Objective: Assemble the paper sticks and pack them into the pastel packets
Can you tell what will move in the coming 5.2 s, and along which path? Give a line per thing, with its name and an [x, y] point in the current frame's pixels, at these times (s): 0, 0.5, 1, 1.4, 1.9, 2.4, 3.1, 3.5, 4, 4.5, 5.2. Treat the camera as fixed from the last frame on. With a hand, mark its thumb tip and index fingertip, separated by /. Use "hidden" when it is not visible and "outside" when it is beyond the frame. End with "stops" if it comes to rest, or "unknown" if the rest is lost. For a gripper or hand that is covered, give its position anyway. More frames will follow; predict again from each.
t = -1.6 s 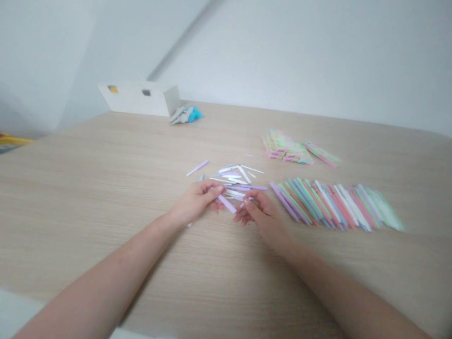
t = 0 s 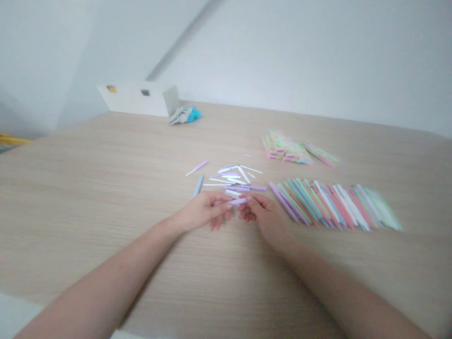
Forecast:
purple pen barrel with clip: [237, 202] [237, 203] [237, 201] [235, 197] [224, 183] [220, 179] [220, 176] [220, 178] [226, 186] [234, 199] [237, 201]
white pen refill: hidden hidden hidden hidden hidden hidden hidden [236, 193] [248, 180] [266, 188] [265, 189]
white pen barrel: hidden hidden hidden hidden [193, 221] [196, 216] [195, 217] [203, 221] [218, 227] [238, 233] [268, 242]
left hand: [235, 207]/[238, 209] [235, 208]/[238, 213] [235, 207]/[235, 213] [233, 202]/[232, 210] [224, 189]/[224, 194] [221, 185]/[221, 190] [219, 182]/[219, 188] [219, 184]/[219, 190] [223, 191]/[227, 189] [230, 204]/[236, 203] [234, 206]/[237, 209]
right hand: [246, 197]/[238, 200] [245, 197]/[237, 201] [254, 191]/[245, 194] [273, 180]/[268, 180] [266, 195]/[260, 194] [244, 204]/[237, 201] [229, 195]/[227, 196] [248, 199]/[245, 202] [256, 193]/[254, 196] stops

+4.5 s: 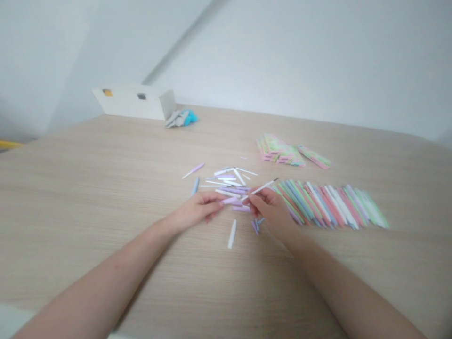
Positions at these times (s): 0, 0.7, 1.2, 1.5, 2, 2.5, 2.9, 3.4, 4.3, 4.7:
purple pen barrel with clip: [230, 201] [232, 202] [232, 204] [232, 203] [230, 203] [228, 200] [226, 195] stops
white pen refill: [260, 189] [259, 190] [255, 195] [247, 198] [243, 199] [241, 196] [238, 189] stops
white pen barrel: [232, 234] [262, 242] [268, 243] stops
left hand: [225, 205]/[231, 204] [228, 207]/[232, 210] [230, 208]/[232, 213] [229, 207]/[230, 212] [227, 208]/[229, 212] [226, 204]/[227, 208] [224, 200]/[222, 206] [222, 196]/[225, 197] stops
right hand: [248, 194]/[248, 198] [248, 195]/[246, 196] [241, 202]/[239, 200] [255, 194]/[252, 192] [251, 194]/[252, 196] [252, 193]/[250, 191] [250, 206]/[246, 206] [245, 212]/[246, 211] [245, 202]/[240, 200] [244, 203]/[242, 202]

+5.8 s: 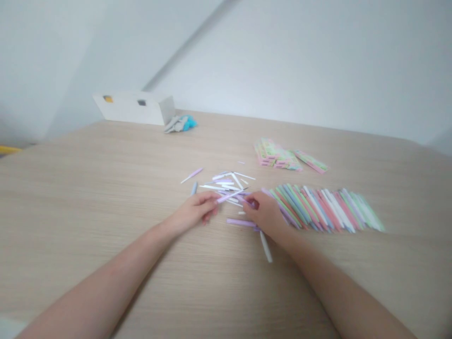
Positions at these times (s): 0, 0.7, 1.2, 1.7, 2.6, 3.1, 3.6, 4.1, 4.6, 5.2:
purple tapered pen barrel: [244, 199] [266, 185] [264, 186] [251, 197] [249, 203] [242, 206] [246, 200] [242, 203] stops
right hand: [244, 203]/[245, 204] [263, 187]/[265, 184] [261, 188]/[260, 187] [247, 200]/[248, 197] [243, 207]/[244, 203] [245, 201]/[248, 217] [247, 205]/[248, 196] [248, 198]/[251, 212] [249, 202]/[249, 195] [250, 198]/[252, 213]

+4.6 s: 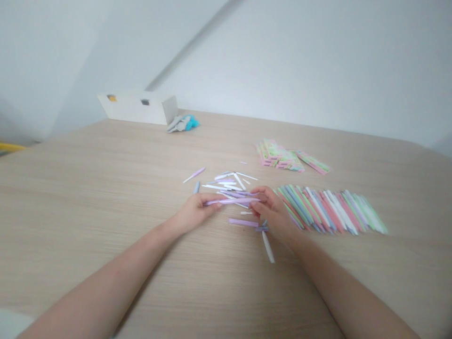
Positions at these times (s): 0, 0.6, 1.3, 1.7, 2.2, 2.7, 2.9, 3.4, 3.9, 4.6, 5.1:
right hand: [251, 202]/[251, 195] [252, 198]/[254, 213] [247, 206]/[247, 202] [246, 206]/[246, 212] [248, 200]/[250, 218] [247, 205]/[247, 203] [248, 203]/[249, 212] [250, 199]/[249, 215] [246, 206]/[245, 204] [247, 201]/[249, 216] [244, 207]/[245, 202]

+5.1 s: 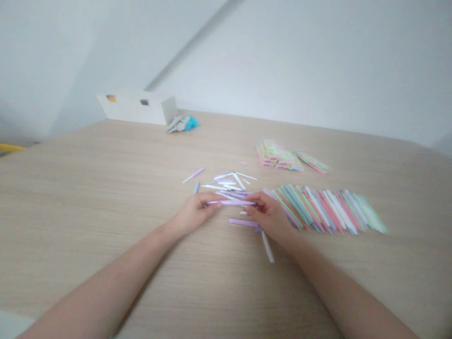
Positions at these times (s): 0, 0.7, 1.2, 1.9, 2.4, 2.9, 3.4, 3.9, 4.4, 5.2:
purple pen barrel with clip: [222, 202] [224, 203] [224, 201] [225, 202] [226, 206] [254, 186] [270, 199] [268, 200] hidden hidden
purple tapered pen barrel: [245, 203] [242, 204] [243, 203] [242, 205] [247, 213] [261, 198] [282, 227] [285, 227] hidden hidden
left hand: [223, 205]/[229, 201] [223, 203]/[228, 199] [218, 194]/[212, 206] [218, 194]/[218, 202] [226, 205]/[226, 201] [223, 206]/[224, 196] [223, 208]/[225, 201] [223, 208]/[226, 204] [223, 212]/[226, 212] [226, 209]/[228, 202]
right hand: [244, 208]/[245, 202] [245, 205]/[245, 209] [248, 204]/[247, 208] [247, 206]/[247, 209] [241, 215]/[240, 212] [262, 200]/[265, 205] [275, 210]/[280, 213] [271, 209]/[278, 212] [258, 198]/[253, 190] [259, 197]/[254, 193]

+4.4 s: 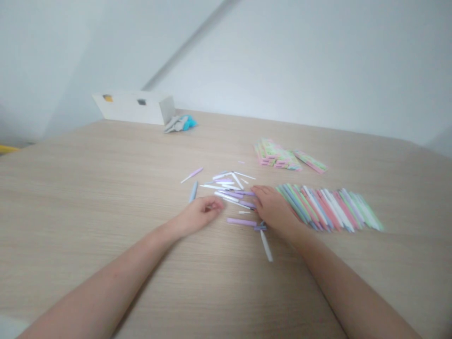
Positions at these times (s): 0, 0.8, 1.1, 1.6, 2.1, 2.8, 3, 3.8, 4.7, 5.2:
purple pen barrel with clip: [244, 193] [247, 191] [236, 201] [234, 207] [232, 199] [232, 199] [232, 199] [232, 200] [220, 186] [222, 188]
left hand: [222, 211]/[224, 212] [224, 209]/[227, 202] [227, 210]/[230, 200] [228, 211]/[230, 214] [223, 203]/[218, 214] [223, 204]/[218, 214] [224, 204]/[218, 214] [223, 204]/[219, 214] [214, 194]/[214, 204] [215, 196]/[215, 204]
right hand: [257, 198]/[252, 190] [257, 196]/[252, 192] [247, 202]/[245, 198] [246, 205]/[242, 203] [264, 224]/[261, 227] [259, 226]/[258, 227] [259, 226]/[259, 225] [255, 211]/[249, 205] [253, 202]/[248, 205] [242, 205]/[242, 207]

